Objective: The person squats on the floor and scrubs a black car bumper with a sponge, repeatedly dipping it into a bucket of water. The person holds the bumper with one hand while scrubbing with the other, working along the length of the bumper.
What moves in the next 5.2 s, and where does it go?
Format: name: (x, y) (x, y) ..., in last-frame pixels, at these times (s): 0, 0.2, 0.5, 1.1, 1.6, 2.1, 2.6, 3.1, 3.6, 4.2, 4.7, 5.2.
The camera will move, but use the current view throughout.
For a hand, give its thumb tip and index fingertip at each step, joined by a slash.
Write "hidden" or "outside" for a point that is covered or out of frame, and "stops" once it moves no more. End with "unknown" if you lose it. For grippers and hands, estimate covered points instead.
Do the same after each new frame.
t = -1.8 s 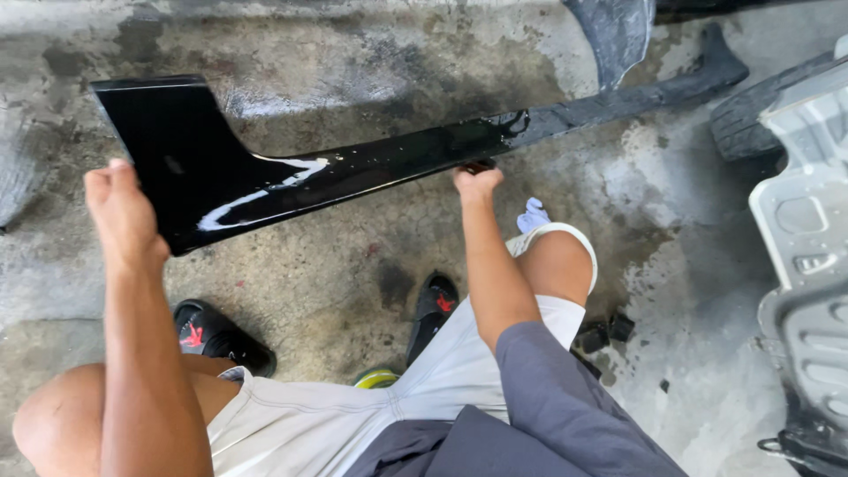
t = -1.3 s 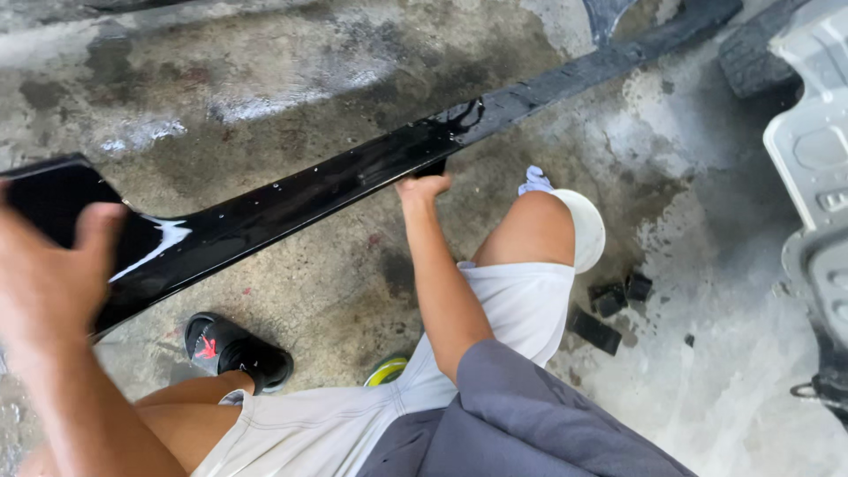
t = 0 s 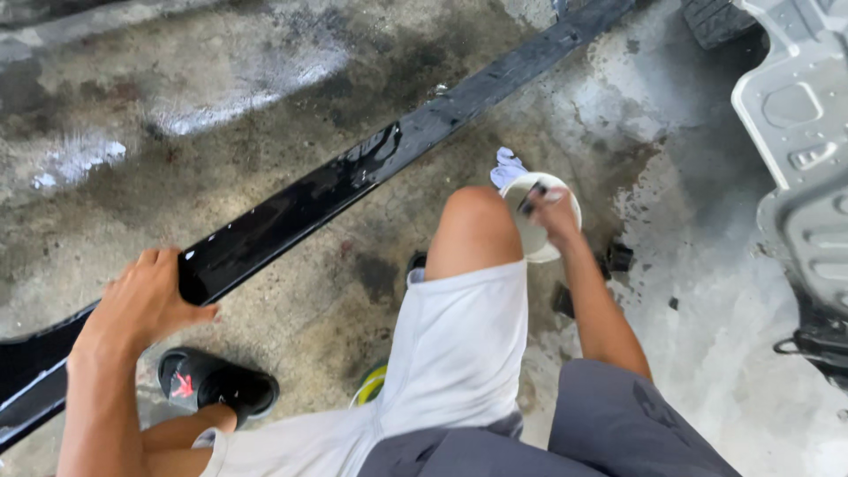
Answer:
long black car bumper panel: (315, 197) (306, 211) (305, 206) (316, 205) (330, 194) (335, 202) (343, 192) (341, 188) (327, 190) (329, 194) (336, 206) (332, 209)
black and tan sponge: (533, 200) (514, 234) (508, 228) (314, 202) (426, 125) (414, 145) (407, 143) (398, 142) (386, 139) (421, 132) (355, 184) (295, 230)
left hand: (212, 315)/(171, 258) (198, 329)/(160, 272) (195, 327)/(161, 268) (246, 310)/(194, 259) (257, 300)/(208, 244) (259, 309)/(211, 253) (234, 326)/(184, 271) (214, 328)/(163, 278) (237, 304)/(182, 250) (254, 299)/(206, 245) (264, 311)/(213, 252) (261, 311)/(212, 248)
right hand: (531, 190)/(552, 184) (501, 232)/(523, 217) (496, 226)/(505, 217) (330, 220)/(312, 198) (410, 139)/(415, 122) (414, 160)/(410, 138) (526, 203)/(535, 187) (513, 217)/(514, 207) (394, 145)/(359, 116) (406, 147)/(402, 126) (353, 196)/(349, 172) (306, 237)/(296, 212)

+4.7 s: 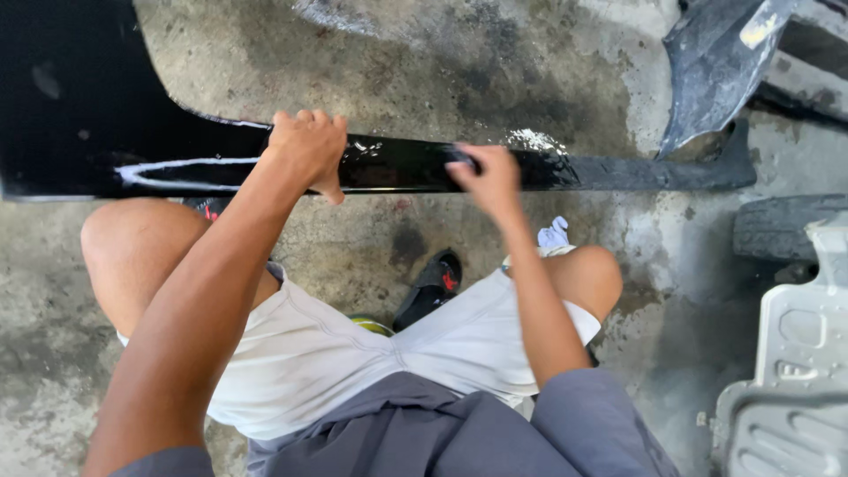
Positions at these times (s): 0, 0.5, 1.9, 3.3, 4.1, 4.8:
black and tan sponge: (465, 162) (399, 162) (507, 161) (499, 180) (371, 175) (372, 166)
right hand: (458, 169)/(467, 150) (403, 173)/(412, 149) (494, 162)/(504, 146) (486, 200)/(481, 167) (391, 197)/(380, 168) (389, 190)/(385, 160)

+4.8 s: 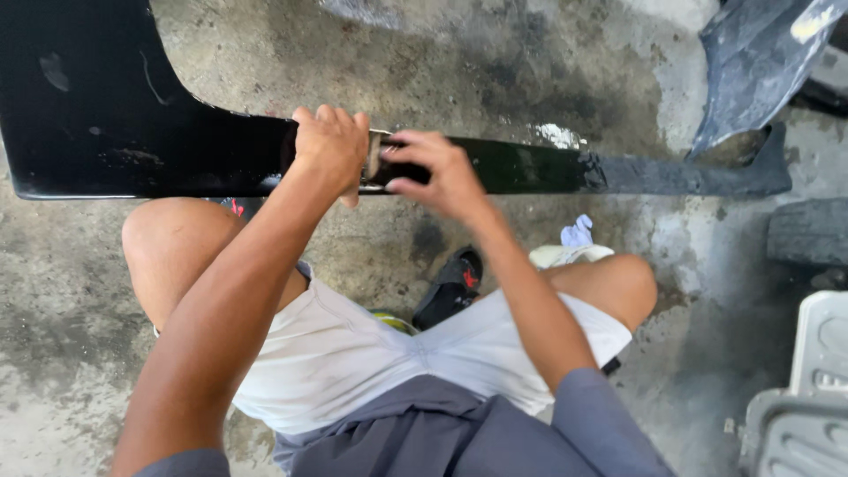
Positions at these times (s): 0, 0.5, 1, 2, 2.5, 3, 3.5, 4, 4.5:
black and tan sponge: (398, 163) (404, 170) (455, 165) (568, 170) (467, 155) (386, 156) (447, 168) (494, 172) (554, 182)
left hand: (351, 207)/(350, 127) (347, 208)/(348, 129) (342, 209)/(339, 131) (331, 208)/(328, 133) (333, 204)/(331, 128) (335, 204)/(334, 126) (337, 203)/(336, 124) stops
right hand: (414, 187)/(411, 156) (414, 188)/(423, 162) (447, 171)/(463, 158) (538, 159)/(556, 152) (460, 168)/(471, 145) (400, 182)/(399, 153) (457, 190)/(453, 163) (491, 191)/(487, 165) (538, 199)/(533, 171)

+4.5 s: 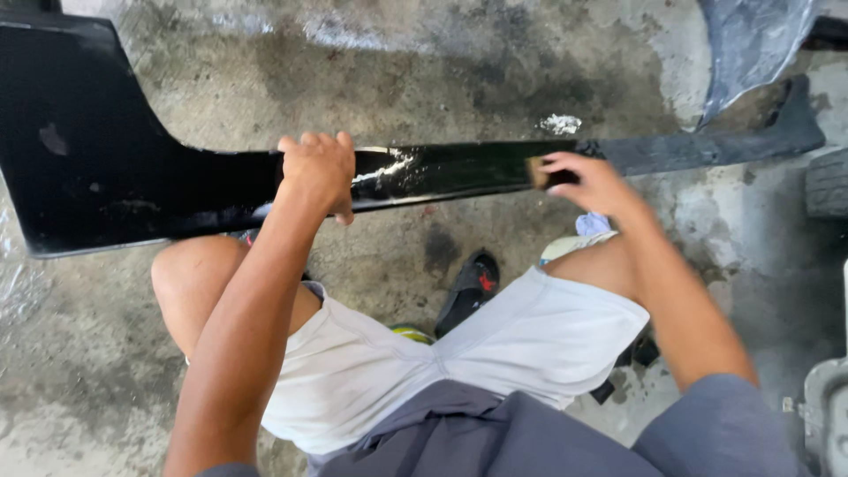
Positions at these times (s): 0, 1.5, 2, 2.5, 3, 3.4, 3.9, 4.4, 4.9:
black and tan sponge: (553, 174) (410, 176) (417, 170) (495, 156) (551, 152) (450, 148) (386, 155) (422, 164) (512, 167)
right hand: (539, 192)/(529, 166) (436, 191)/(421, 167) (439, 186)/(425, 164) (496, 173)/(486, 150) (534, 165)/(527, 142) (462, 169)/(450, 146) (413, 176)/(400, 151) (442, 187)/(431, 161) (508, 186)/(501, 158)

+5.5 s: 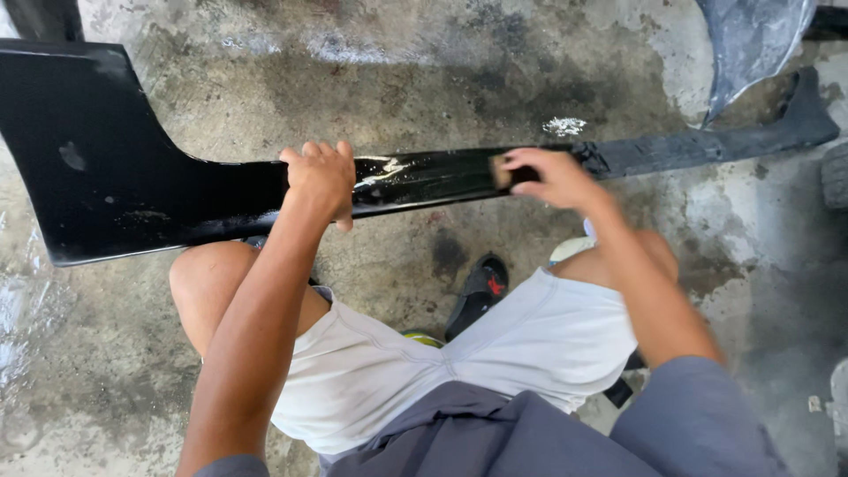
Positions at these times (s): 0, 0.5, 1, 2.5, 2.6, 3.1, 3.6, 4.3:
black and tan sponge: (514, 174) (554, 167) (494, 164) (470, 165) (395, 176) (468, 161) (570, 161) (517, 170)
right hand: (510, 191)/(501, 163) (539, 185)/(529, 155) (497, 184)/(488, 160) (459, 167)/(471, 153) (406, 185)/(414, 166) (461, 163)/(475, 152) (543, 155)/(561, 148) (502, 171)/(514, 160)

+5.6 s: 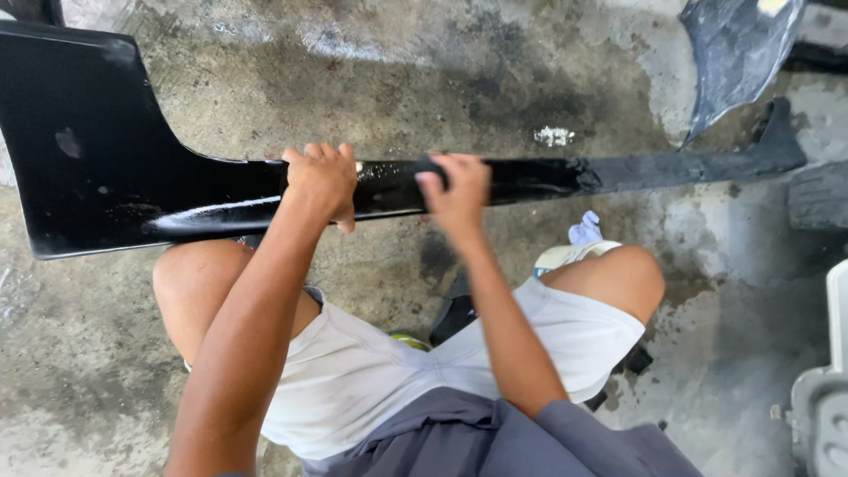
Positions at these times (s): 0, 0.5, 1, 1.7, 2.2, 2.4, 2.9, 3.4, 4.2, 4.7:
black and tan sponge: (436, 174) (525, 173) (554, 176) (501, 169) (548, 173) (418, 183) (514, 172) (553, 172) (465, 176) (546, 173)
left hand: (345, 233)/(336, 158) (351, 231)/(344, 157) (349, 234)/(343, 159) (351, 235)/(343, 162) (355, 234)/(349, 162) (352, 233)/(344, 160) (353, 229)/(347, 157) (361, 232)/(354, 158) (355, 230)/(347, 155) (355, 229)/(348, 155)
right hand: (434, 181)/(446, 164) (503, 172)/(518, 161) (527, 171)/(543, 162) (486, 169)/(499, 159) (528, 164)/(544, 153) (418, 191)/(428, 170) (498, 168)/(511, 158) (528, 163)/(543, 153) (459, 181)/(471, 166) (523, 170)/(537, 158)

